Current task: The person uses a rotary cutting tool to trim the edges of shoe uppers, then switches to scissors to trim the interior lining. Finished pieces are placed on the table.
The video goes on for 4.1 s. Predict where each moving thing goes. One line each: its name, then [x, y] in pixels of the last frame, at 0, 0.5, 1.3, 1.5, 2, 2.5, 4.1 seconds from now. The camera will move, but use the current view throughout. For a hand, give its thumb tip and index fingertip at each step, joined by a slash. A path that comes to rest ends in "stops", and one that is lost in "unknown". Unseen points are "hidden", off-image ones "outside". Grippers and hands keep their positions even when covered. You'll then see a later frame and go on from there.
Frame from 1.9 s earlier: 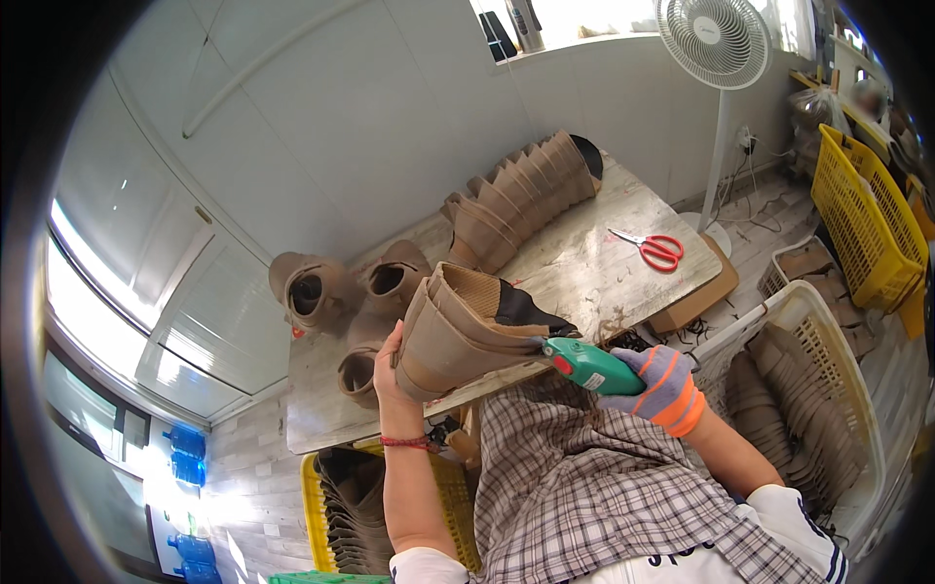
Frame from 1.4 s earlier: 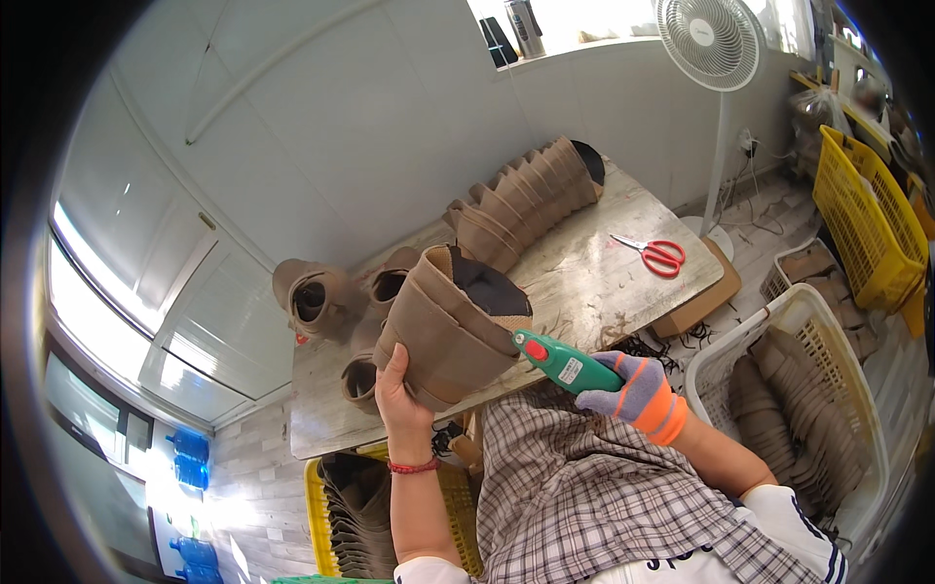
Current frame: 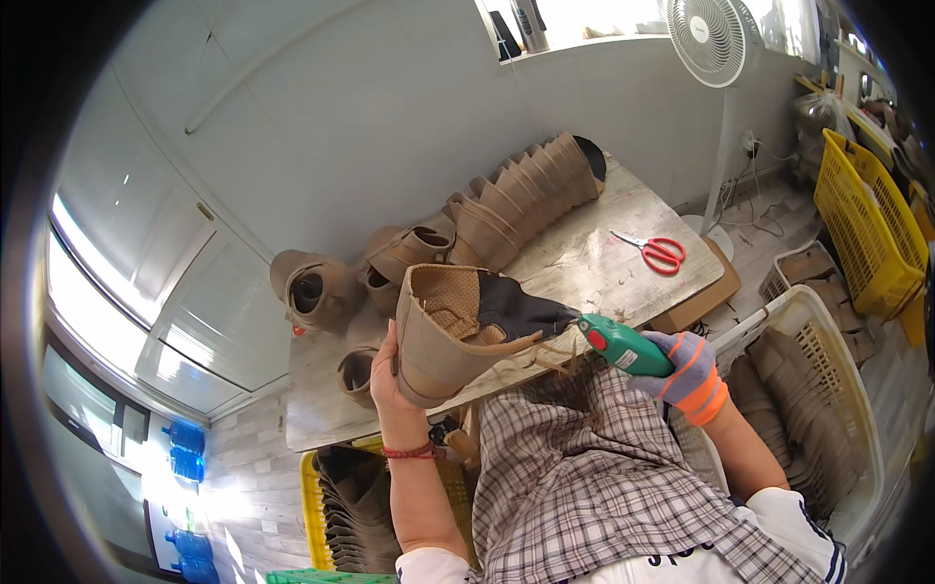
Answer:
green electric cutter: [624, 346] [610, 368] [584, 375] [579, 376] [565, 372] [556, 347] [633, 333]
brown shoe upper: [456, 333] [470, 339] [456, 344] [462, 345] [457, 331] [456, 314] [370, 253]
left hand: [386, 326]/[407, 307] [407, 327]/[428, 311] [392, 338]/[410, 323] [399, 337]/[417, 323] [413, 352]/[416, 328] [480, 372]/[470, 355] [509, 301]/[500, 287]
right hand: [628, 390]/[640, 346] [626, 402]/[637, 355] [598, 411]/[607, 360] [595, 414]/[603, 361] [576, 414]/[581, 365] [566, 384]/[579, 352] [635, 357]/[651, 346]

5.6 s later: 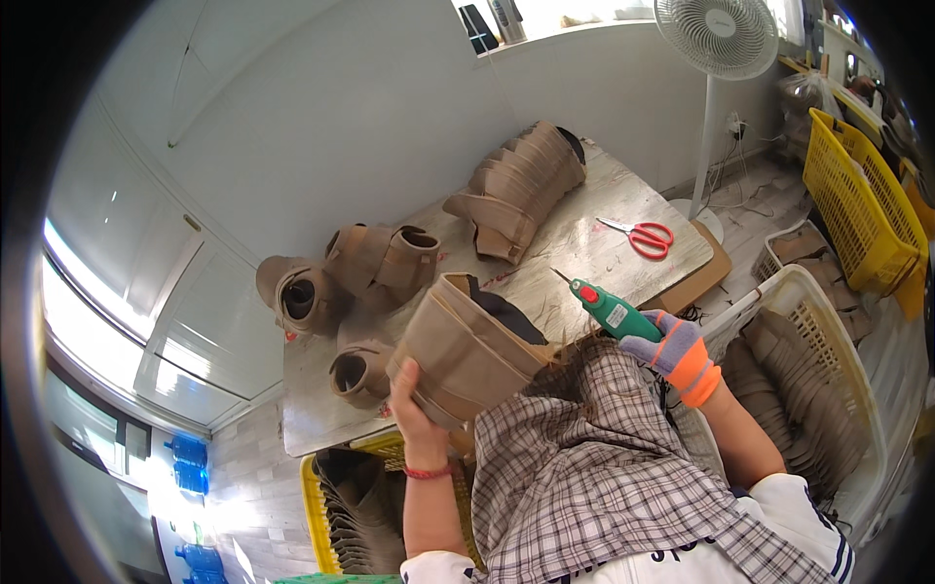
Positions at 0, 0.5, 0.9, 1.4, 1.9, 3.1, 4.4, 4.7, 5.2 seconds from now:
green electric cutter: [614, 314] [599, 369] [588, 368] [565, 351] [584, 338] [602, 350] [582, 306] [601, 307] [597, 367]
small stack of brown shoe uppers: [465, 350] [442, 345] [458, 344] [444, 327] [445, 338] [317, 213] [408, 183] stops
brown shoe upper: [494, 226] [494, 226] [494, 226] [494, 226] [494, 226] [494, 226] [486, 304] [472, 335] [443, 350]
left hand: [408, 361]/[424, 341] [372, 342]/[392, 326] [388, 340]/[411, 324] [397, 350]/[401, 324] [384, 352]/[399, 328] [339, 241]/[324, 262] [508, 385]/[504, 366] [433, 361]/[437, 336] [389, 344]/[403, 328]
right hand: [622, 345]/[632, 326] [612, 407]/[618, 362] [600, 407]/[609, 361] [573, 389]/[583, 349] [594, 370]/[599, 344] [608, 386]/[616, 354] [592, 333]/[596, 327] [612, 338]/[621, 320] [611, 404]/[620, 356]

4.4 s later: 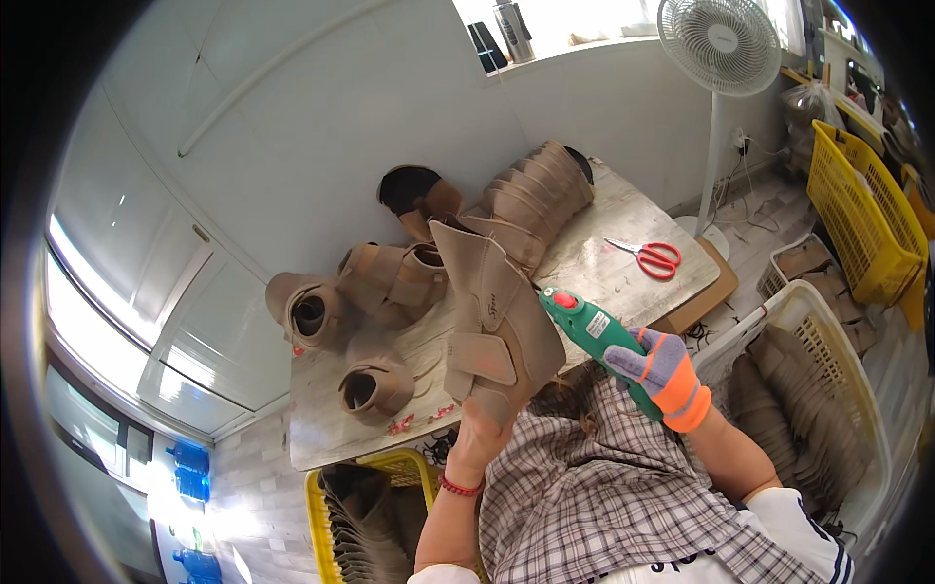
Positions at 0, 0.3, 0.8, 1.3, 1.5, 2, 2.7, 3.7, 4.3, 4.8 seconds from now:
green electric cutter: [593, 328] [611, 329] [607, 388] [583, 385] [567, 376] [595, 377] [567, 368] [635, 357] [596, 387] [604, 345]
brown shoe upper: [497, 324] [482, 356] [453, 370] [470, 364] [462, 351] [454, 352] [446, 334] [360, 228] stops
brown shoe upper: [508, 239] [508, 239] [508, 239] [508, 239] [508, 239] [508, 239] [508, 239] [518, 268] [514, 342] [525, 334]
left hand: [519, 405]/[516, 387] [446, 382]/[450, 357] [400, 363]/[415, 347] [417, 362]/[432, 346] [421, 367]/[429, 344] [384, 354]/[399, 336] [434, 365]/[423, 335] [519, 282]/[512, 275] [501, 378]/[493, 357] [554, 405]/[551, 398]
right hand: [603, 356]/[606, 349] [622, 360]/[630, 342] [620, 424]/[630, 377] [592, 426]/[600, 378] [575, 417]/[582, 374] [613, 412]/[620, 363] [575, 410]/[581, 367] [637, 384]/[649, 367] [602, 418]/[612, 394] [613, 373]/[619, 369]

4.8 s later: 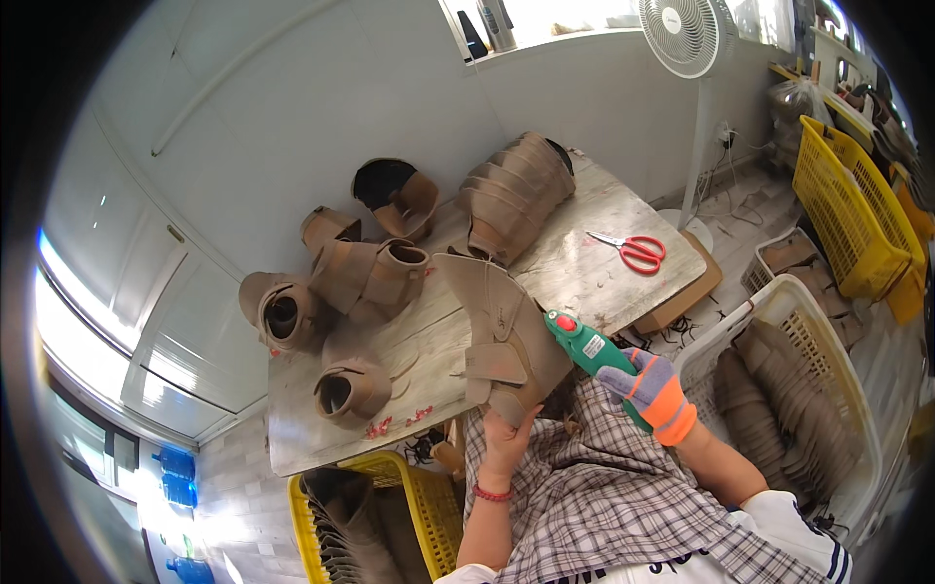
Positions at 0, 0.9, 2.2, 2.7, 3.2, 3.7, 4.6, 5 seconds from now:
green electric cutter: [587, 345] [591, 401] [577, 396] [604, 364] [633, 358] [625, 358] [610, 364] [604, 345]
brown shoe upper: [504, 333] [437, 375] [452, 353] [389, 245] [417, 213] stops
stack of brown shoe uppers: [500, 223] [500, 223] [500, 223] [500, 223] [499, 212] [505, 264] [525, 338] [505, 333]
left hand: [536, 407]/[533, 399] [378, 372]/[393, 360] [391, 350]/[409, 334] [375, 258]/[372, 237] [496, 254]/[490, 250] [477, 304]/[474, 291] [507, 394]/[497, 361] [519, 416]/[511, 399]
right hand: [598, 374]/[603, 369] [600, 436]/[607, 394] [591, 436]/[594, 387] [608, 402]/[617, 369] [633, 384]/[642, 368] [625, 384]/[636, 367] [614, 394]/[625, 370] [610, 370]/[620, 366]

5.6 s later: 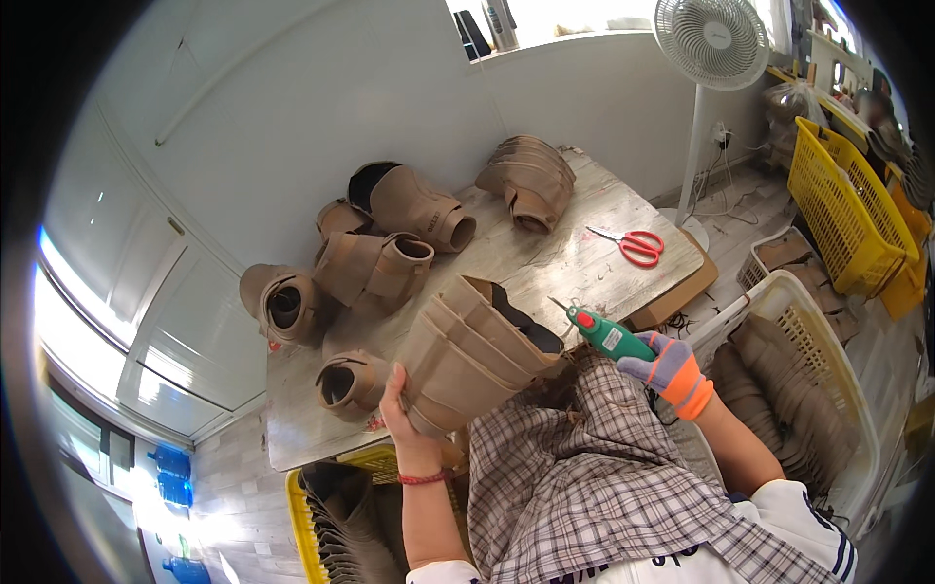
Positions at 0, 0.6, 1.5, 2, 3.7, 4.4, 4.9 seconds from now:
green electric cutter: [609, 337] [595, 382] [561, 355] [598, 337] [617, 329] [585, 384] [577, 369]
stack of brown shoe uppers: [467, 355] [441, 358] [443, 347] [326, 195] [422, 202] stops
small stack of brown shoe uppers: [530, 200] [530, 200] [530, 200] [530, 200] [495, 366] [443, 361] [438, 347]
left hand: [397, 368]/[420, 348] [359, 372]/[380, 351] [409, 389]/[399, 358] [335, 227]/[317, 250] [442, 385]/[451, 357] [376, 361]/[403, 343] [410, 370]/[408, 344]
right hand: [617, 364]/[627, 347] [601, 416]/[614, 375] [569, 390]/[577, 363] [604, 371]/[611, 352] [624, 360]/[631, 341] [594, 422]/[604, 378] [585, 408]/[591, 370]

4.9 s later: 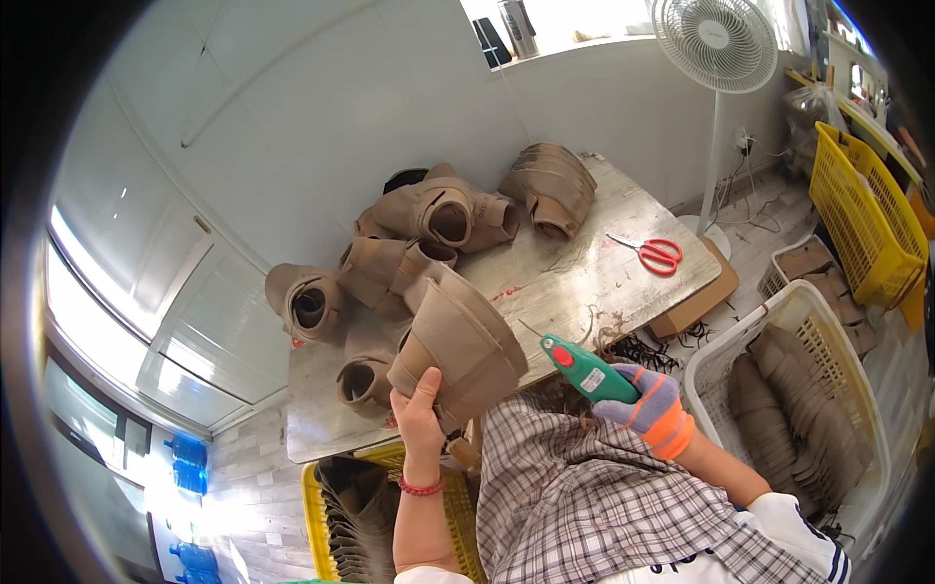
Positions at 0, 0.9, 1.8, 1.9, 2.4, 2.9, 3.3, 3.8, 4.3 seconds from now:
green electric cutter: [589, 374] [593, 375] [618, 332] [620, 339] [596, 395] [582, 391] [577, 376] [622, 356] [646, 353]
small stack of brown shoe uppers: [456, 347] [377, 237] stops
brown shoe upper: [552, 207] [497, 332] [527, 343] [509, 354] [446, 358] [462, 361] [462, 345] [444, 273] [423, 156]
left hand: [427, 368]/[427, 344] [475, 362]/[468, 335] [529, 423]/[525, 402] [487, 388]/[481, 361] [393, 353]/[413, 340] [406, 355]/[425, 338] [428, 356]/[432, 332] [462, 342]/[454, 328] [497, 224]/[495, 218]
right hand: [594, 412]/[603, 375] [600, 409]/[609, 379] [624, 360]/[629, 355] [625, 366]/[631, 355] [604, 432]/[612, 393] [592, 428]/[603, 382] [581, 415]/[593, 372] [626, 387]/[635, 363] [648, 380]/[657, 366]

